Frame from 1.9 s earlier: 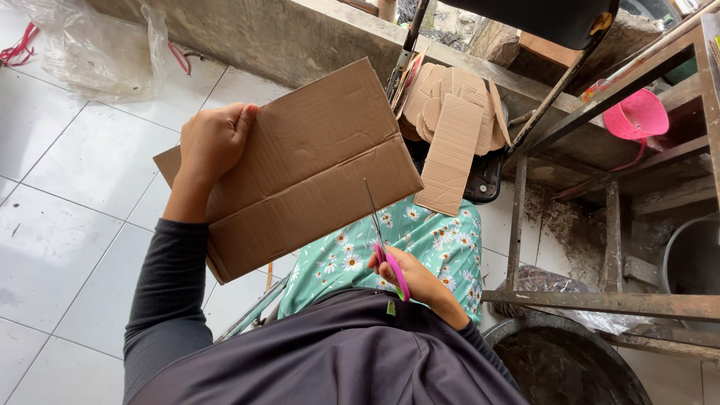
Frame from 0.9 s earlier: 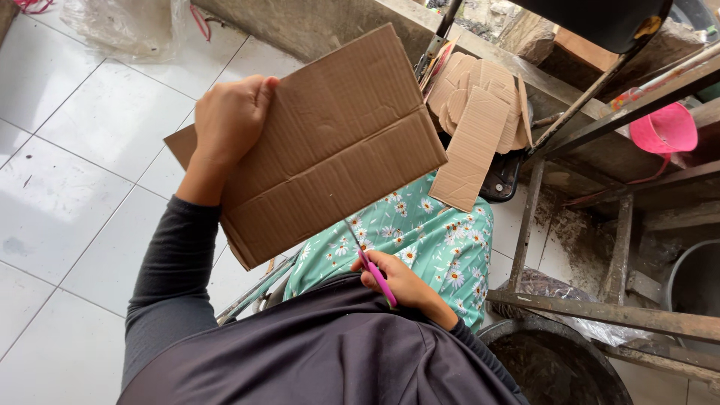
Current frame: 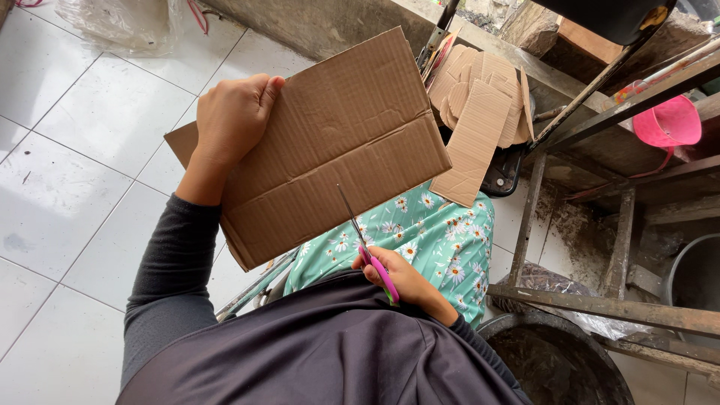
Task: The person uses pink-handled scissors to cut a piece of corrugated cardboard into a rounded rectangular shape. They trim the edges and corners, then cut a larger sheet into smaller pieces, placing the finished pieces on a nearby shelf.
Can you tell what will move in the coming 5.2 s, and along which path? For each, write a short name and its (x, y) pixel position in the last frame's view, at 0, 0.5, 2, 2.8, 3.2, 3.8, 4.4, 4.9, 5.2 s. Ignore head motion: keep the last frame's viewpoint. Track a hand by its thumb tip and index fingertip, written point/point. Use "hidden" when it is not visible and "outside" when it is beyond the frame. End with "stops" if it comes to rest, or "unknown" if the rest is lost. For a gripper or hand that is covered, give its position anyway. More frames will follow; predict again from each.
pink-handled scissors: (366, 247) (368, 249) (368, 245) (384, 235) (370, 248) (375, 223) (360, 210) (370, 195) (365, 200)
brown corrugated cardboard sheet: (313, 150) (311, 150) (340, 179) (362, 177) (298, 108) (306, 139) (324, 159) (335, 175) (329, 180)
left hand: (280, 78)/(263, 105) (280, 79)/(265, 106) (321, 111)/(308, 121) (322, 115)/(311, 126) (217, 41)/(205, 70) (260, 70)/(239, 94) (283, 87)/(271, 107) (314, 106)/(299, 124) (318, 109)/(302, 125)
right hand: (362, 270)/(356, 268) (362, 267)/(363, 273) (356, 259)/(363, 269) (367, 248)/(379, 256) (369, 274)/(364, 267) (377, 249)/(375, 251) (355, 230)/(360, 232) (364, 201)/(367, 217) (352, 208)/(363, 225)

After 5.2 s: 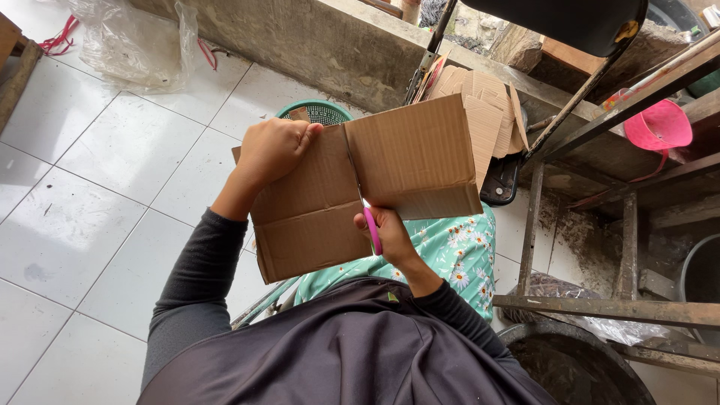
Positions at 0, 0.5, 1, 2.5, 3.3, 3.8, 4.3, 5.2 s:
pink-handled scissors: (367, 209) (387, 206) (404, 204) (400, 167) (347, 176) (345, 178) (344, 177) (353, 174)
brown corrugated cardboard sheet: (332, 191) (337, 214) (355, 221) (358, 109) (263, 101) (256, 101) (256, 104) (270, 102)
rectangular cardboard piece with orange dot: hidden (435, 181) (433, 187) (412, 189) stops
left hand: (320, 126)/(306, 143) (352, 144)/(339, 156) (376, 159)/(360, 169) (342, 147)/(342, 139) (276, 150)/(279, 144) (275, 150)/(278, 144) (274, 159)/(286, 146) (294, 157)/(313, 138)
right hand: (355, 218)/(366, 233) (385, 212)/(385, 232) (402, 207)/(392, 216) (388, 169)/(382, 178) (339, 189)/(339, 192) (335, 195)/(338, 197) (339, 189)/(331, 197) (352, 181)/(340, 194)

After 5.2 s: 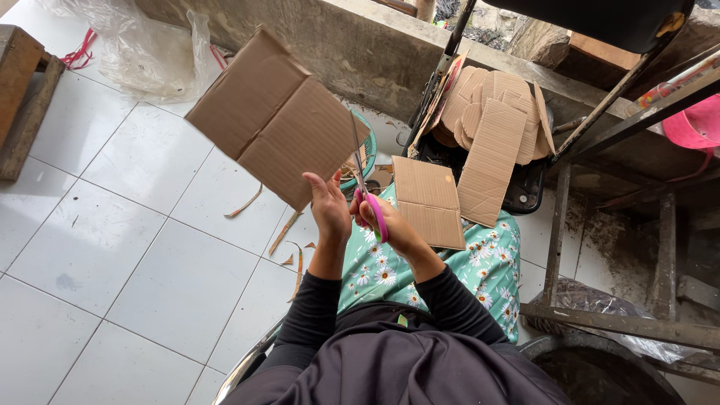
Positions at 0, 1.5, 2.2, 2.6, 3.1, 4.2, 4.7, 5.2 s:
pink-handled scissors: (366, 192) (377, 184) (368, 194) (374, 192) (377, 181) (385, 160) (392, 155) (395, 150)
brown corrugated cardboard sheet: (278, 120) (279, 97) (271, 105) (297, 106) (314, 106) (334, 113) (340, 112) (340, 115)
left hand: (304, 177)/(323, 154) (320, 167)/(310, 147) (334, 168)/(325, 151) (354, 165)/(347, 153) (357, 166)/(353, 157) (366, 174)/(364, 167) (372, 176)/(371, 168) (375, 180)/(372, 170)
right hand: (365, 202)/(352, 212) (373, 195)/(368, 209) (361, 208)/(365, 215) (365, 203)/(364, 209) (371, 184)/(361, 192) (377, 161)/(371, 177) (383, 154)/(380, 169) (387, 150)/(386, 164)

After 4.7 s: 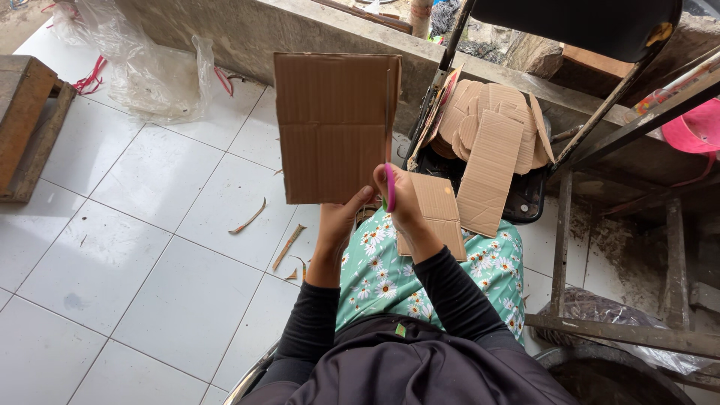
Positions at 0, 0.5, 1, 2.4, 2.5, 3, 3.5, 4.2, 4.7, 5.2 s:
pink-handled scissors: (388, 166) (391, 162) (398, 155) (392, 148) (381, 157) (368, 180) (359, 162) (387, 146) (358, 185) (357, 183)
brown corrugated cardboard sheet: (335, 127) (336, 130) (344, 132) (311, 109) (290, 107) (283, 157) (278, 131) (320, 128) (282, 131) (282, 133)
left hand: (369, 188)/(368, 181) (372, 192)/(370, 182) (375, 196)/(372, 184) (290, 182)/(291, 180) (259, 190)/(265, 171) (359, 177)/(345, 154) (337, 144)/(328, 137) (331, 165)/(324, 152) (269, 171)/(272, 168) (270, 174)/(271, 170)
right hand: (379, 166)/(377, 181) (383, 162)/(383, 176) (390, 155)/(392, 173) (386, 162)/(385, 171) (374, 167)/(375, 176) (359, 190)/(357, 193) (356, 166)/(347, 185) (363, 157)/(367, 155) (345, 200)/(345, 197) (345, 195)/(348, 200)

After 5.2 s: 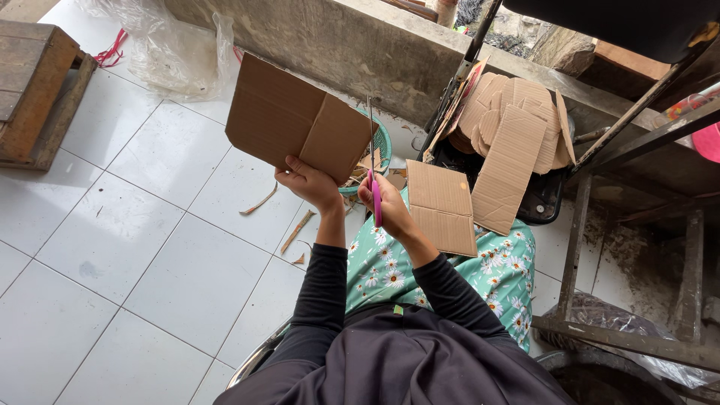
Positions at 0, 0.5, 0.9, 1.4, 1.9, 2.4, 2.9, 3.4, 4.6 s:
pink-handled scissors: (374, 175) (377, 179) (373, 182) (374, 184) (380, 183) (382, 182) (385, 179) (388, 175) (394, 156)
brown corrugated cardboard sheet: (300, 119) (294, 109) (289, 93) (300, 99) (312, 106) (323, 116) (329, 126) (334, 134) (338, 147)
left hand: (286, 160)/(287, 156) (280, 150)/(277, 145) (266, 130)/(263, 123) (271, 125)/(267, 117) (284, 126)/(282, 121) (295, 131)/(291, 125) (302, 139)/(297, 131) (305, 143)/(301, 134) (306, 152)/(301, 140)
right hand: (361, 187)/(362, 191) (369, 187)/(368, 196) (363, 191)/(371, 202) (361, 194)/(372, 203) (366, 189)/(374, 200) (369, 186)/(374, 199) (373, 183)/(376, 196) (378, 177)/(381, 195) (390, 160)/(385, 178)

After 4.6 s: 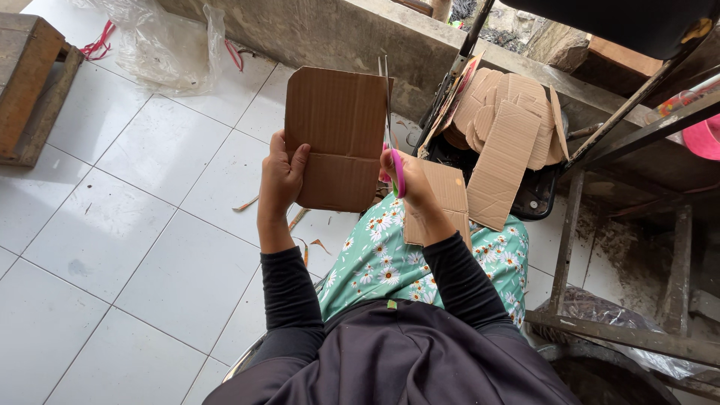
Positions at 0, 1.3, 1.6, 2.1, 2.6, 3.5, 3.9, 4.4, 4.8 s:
pink-handled scissors: (393, 149) (376, 110) (377, 105) (384, 151) (369, 180) (387, 167) (386, 169) (373, 179) (381, 177)
brown corrugated cardboard sheet: (336, 138) (300, 104) (286, 93) (302, 91) (297, 117) (307, 110) (306, 86) (289, 96) (300, 90)
left hand: (304, 143)/(299, 131) (271, 92)/(269, 79) (249, 87)/(250, 84) (269, 109)/(278, 108) (308, 139)/(286, 144) (320, 142)/(294, 138) (271, 170)/(309, 123) (350, 142)/(348, 140) (357, 142)/(352, 139)
right hand: (389, 152)/(383, 171) (368, 117)/(370, 129) (369, 111)/(364, 124) (370, 157)/(364, 162) (357, 187)/(354, 192) (378, 174)/(376, 186) (377, 174)/(373, 188) (365, 184)/(362, 195) (370, 180)/(371, 193)

